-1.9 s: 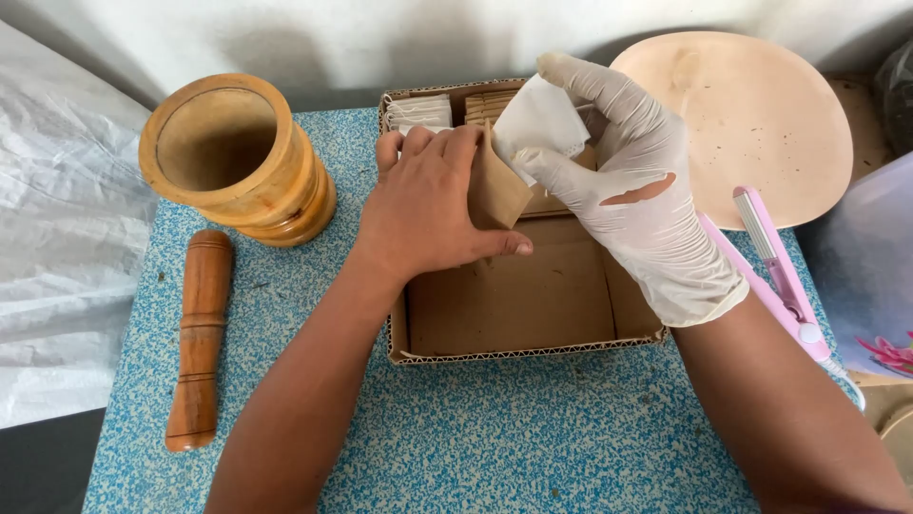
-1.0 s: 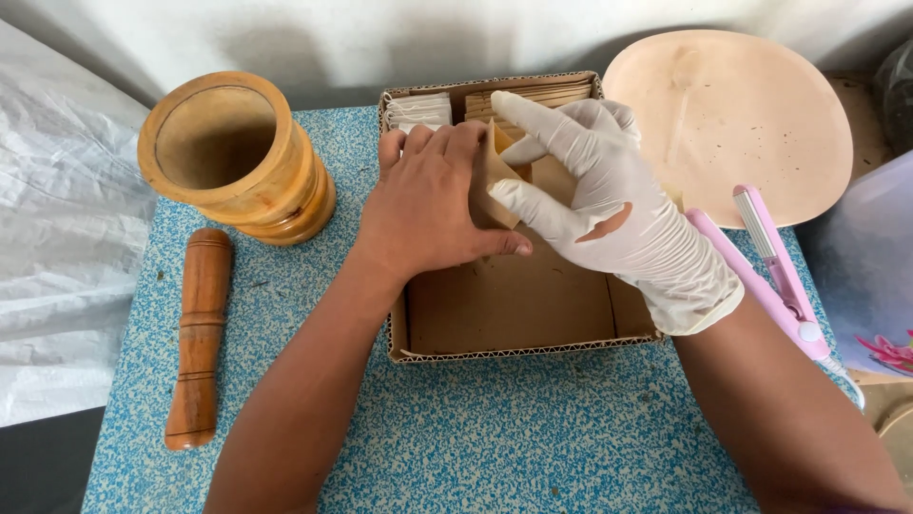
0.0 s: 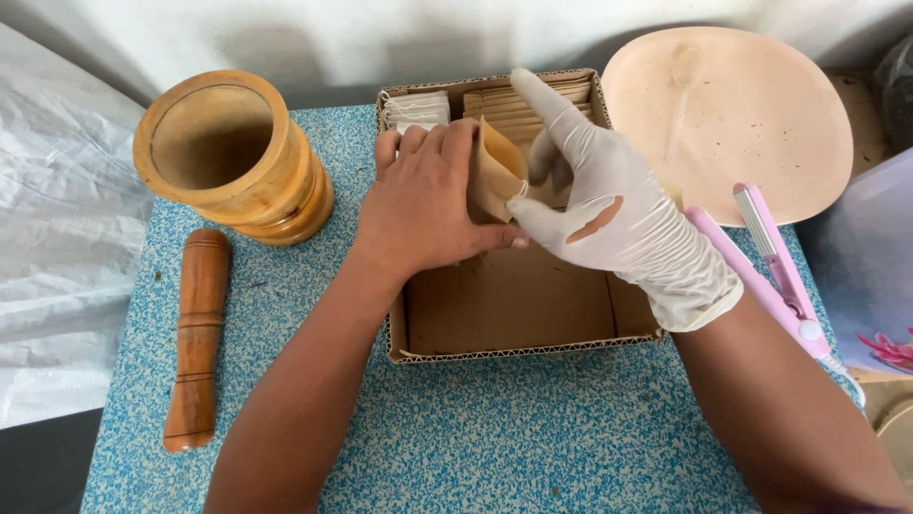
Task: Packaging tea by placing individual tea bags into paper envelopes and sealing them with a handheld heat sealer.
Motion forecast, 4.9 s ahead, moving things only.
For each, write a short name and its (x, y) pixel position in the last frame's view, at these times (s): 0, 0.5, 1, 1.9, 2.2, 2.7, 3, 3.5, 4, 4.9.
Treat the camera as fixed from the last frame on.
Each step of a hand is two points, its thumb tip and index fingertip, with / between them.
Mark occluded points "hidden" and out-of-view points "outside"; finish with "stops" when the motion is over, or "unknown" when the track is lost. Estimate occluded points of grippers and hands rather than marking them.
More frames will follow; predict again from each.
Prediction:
right hand: (526, 204)/(521, 74) (519, 167)/(531, 62) (518, 198)/(498, 79) (550, 189)/(523, 79) (531, 187)/(517, 72) (525, 179)/(508, 88) (511, 170)/(518, 72) (527, 163)/(535, 71) (528, 161)/(515, 73) (511, 210)/(496, 103)

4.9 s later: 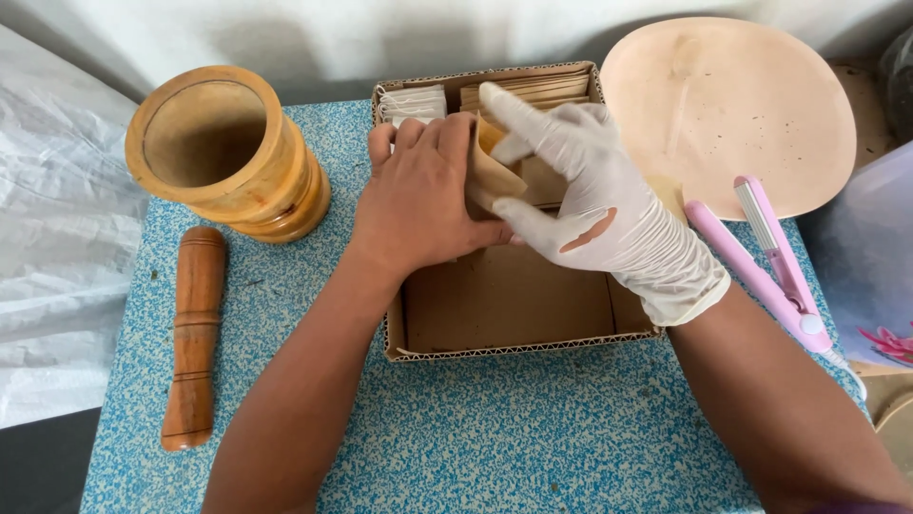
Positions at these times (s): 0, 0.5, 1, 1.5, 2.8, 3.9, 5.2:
brown paper envelope: (492, 168) (499, 159) (516, 158) (521, 164) (507, 176) (512, 178) (526, 177)
left hand: (516, 241)/(466, 151) (535, 235)/(461, 132) (494, 188)/(461, 138) (474, 186)/(465, 171) (482, 196)/(474, 108) (488, 185)/(471, 121) (576, 188)/(575, 84)
right hand: (509, 204)/(492, 95) (527, 153)/(529, 66) (566, 133)/(548, 65) (561, 159)/(545, 90) (542, 180)/(538, 114) (535, 159)/(524, 110) (608, 200)/(586, 125)

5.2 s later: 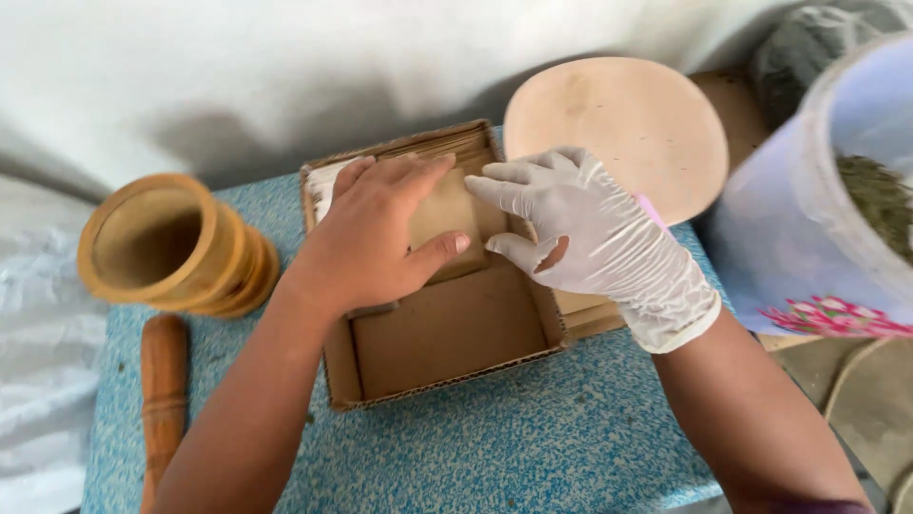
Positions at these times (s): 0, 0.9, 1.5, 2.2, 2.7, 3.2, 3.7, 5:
brown paper envelope: (444, 217) (444, 217) (444, 217) (444, 217) (444, 217) (443, 234) stops
pink handheld heat sealer: (656, 220) (679, 253) (613, 169) (463, 188) (462, 184) (484, 173) (490, 184) (474, 203)
left hand: (463, 241)/(449, 157) (625, 231)/(664, 205) (501, 209)/(503, 113) (411, 229)/(387, 193) (405, 222)/(391, 199) (406, 226)/(402, 205) (400, 218)/(377, 189) (411, 230)/(379, 194)
right hand: (499, 244)/(469, 185) (658, 287)/(690, 217) (584, 202)/(600, 120) (444, 217)/(440, 176) (455, 206)/(441, 156) (456, 194)/(454, 139) (471, 211)/(459, 156) (467, 218)/(445, 188)

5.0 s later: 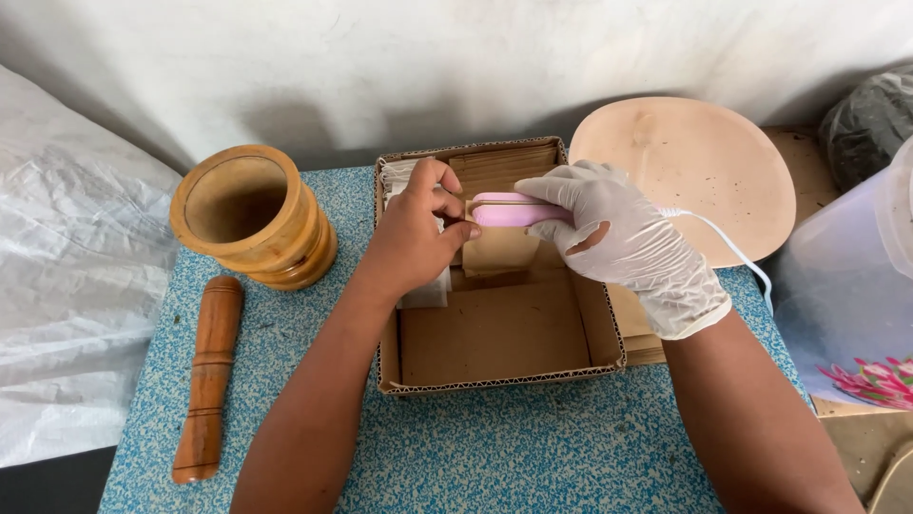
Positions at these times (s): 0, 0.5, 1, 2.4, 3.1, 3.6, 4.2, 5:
pink handheld heat sealer: (545, 211) (542, 212) (543, 215) (530, 221) stops
left hand: (477, 230)/(453, 191) (476, 232)/(452, 193) (479, 226)/(458, 190) (497, 236)/(492, 175) (502, 243)/(488, 180) (512, 245)/(505, 185) (496, 236)/(465, 185) (505, 257)/(483, 194)
right hand: (533, 227)/(516, 195) (527, 222)/(513, 187) (530, 226)/(515, 202) (516, 221)/(512, 231) (514, 220)/(515, 235) (514, 221)/(518, 241) (523, 215)/(526, 234) (518, 218)/(527, 236)

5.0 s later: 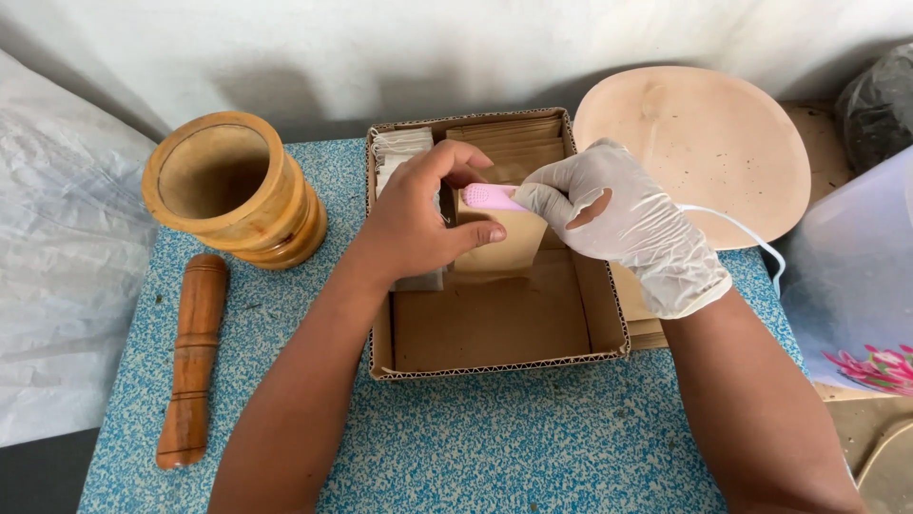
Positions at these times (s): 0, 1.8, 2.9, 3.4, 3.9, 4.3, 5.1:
left hand: (506, 236)/(483, 168) (485, 180)/(464, 205) (479, 176)/(467, 201) (478, 175)/(465, 203) (478, 177)/(466, 205) (479, 178)/(469, 204) (484, 177)/(462, 208)
right hand: (520, 195)/(530, 214) (499, 182)/(491, 138) (544, 161)/(508, 136) (564, 131)/(528, 113) (492, 193)/(488, 164) (513, 163)/(490, 158) (524, 175)/(551, 187)

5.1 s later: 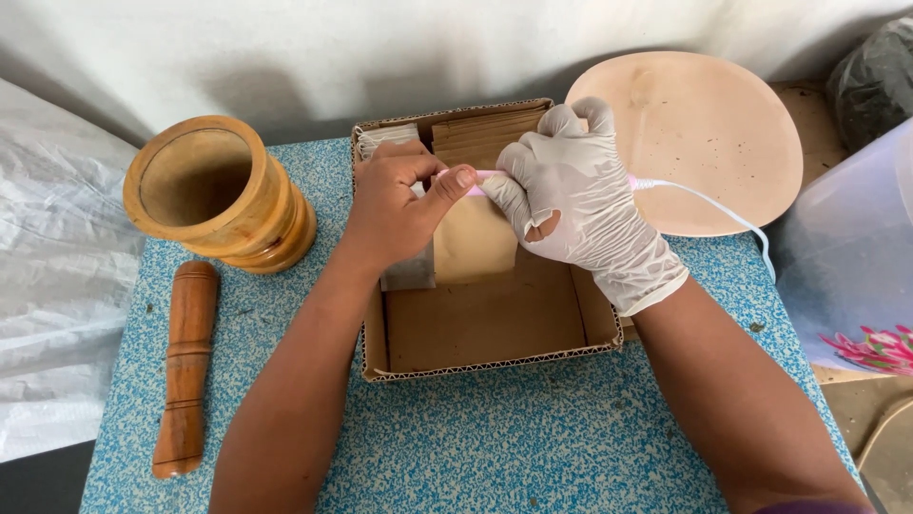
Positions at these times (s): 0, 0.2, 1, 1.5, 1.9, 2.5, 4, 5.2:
brown paper envelope: (475, 234) (474, 232) (475, 225) (477, 231) (478, 225) (489, 221) (493, 202) (493, 202)
pink handheld heat sealer: (508, 184) (507, 185) (510, 185) (505, 193) (515, 183) (527, 176) (563, 158) (733, 279)
left hand: (469, 172)/(449, 203) (469, 172)/(451, 198) (489, 210)/(467, 182) (480, 206)/(449, 191) (496, 217)/(474, 183) (489, 220)/(469, 153) (495, 177)/(491, 107) (701, 262)/(716, 242)
right hand: (510, 167)/(538, 179) (486, 176)/(520, 197) (489, 175)/(528, 198) (479, 185)/(525, 202) (495, 177)/(535, 199) (503, 168)/(546, 194) (531, 183)/(537, 138) (706, 309)/(752, 263)

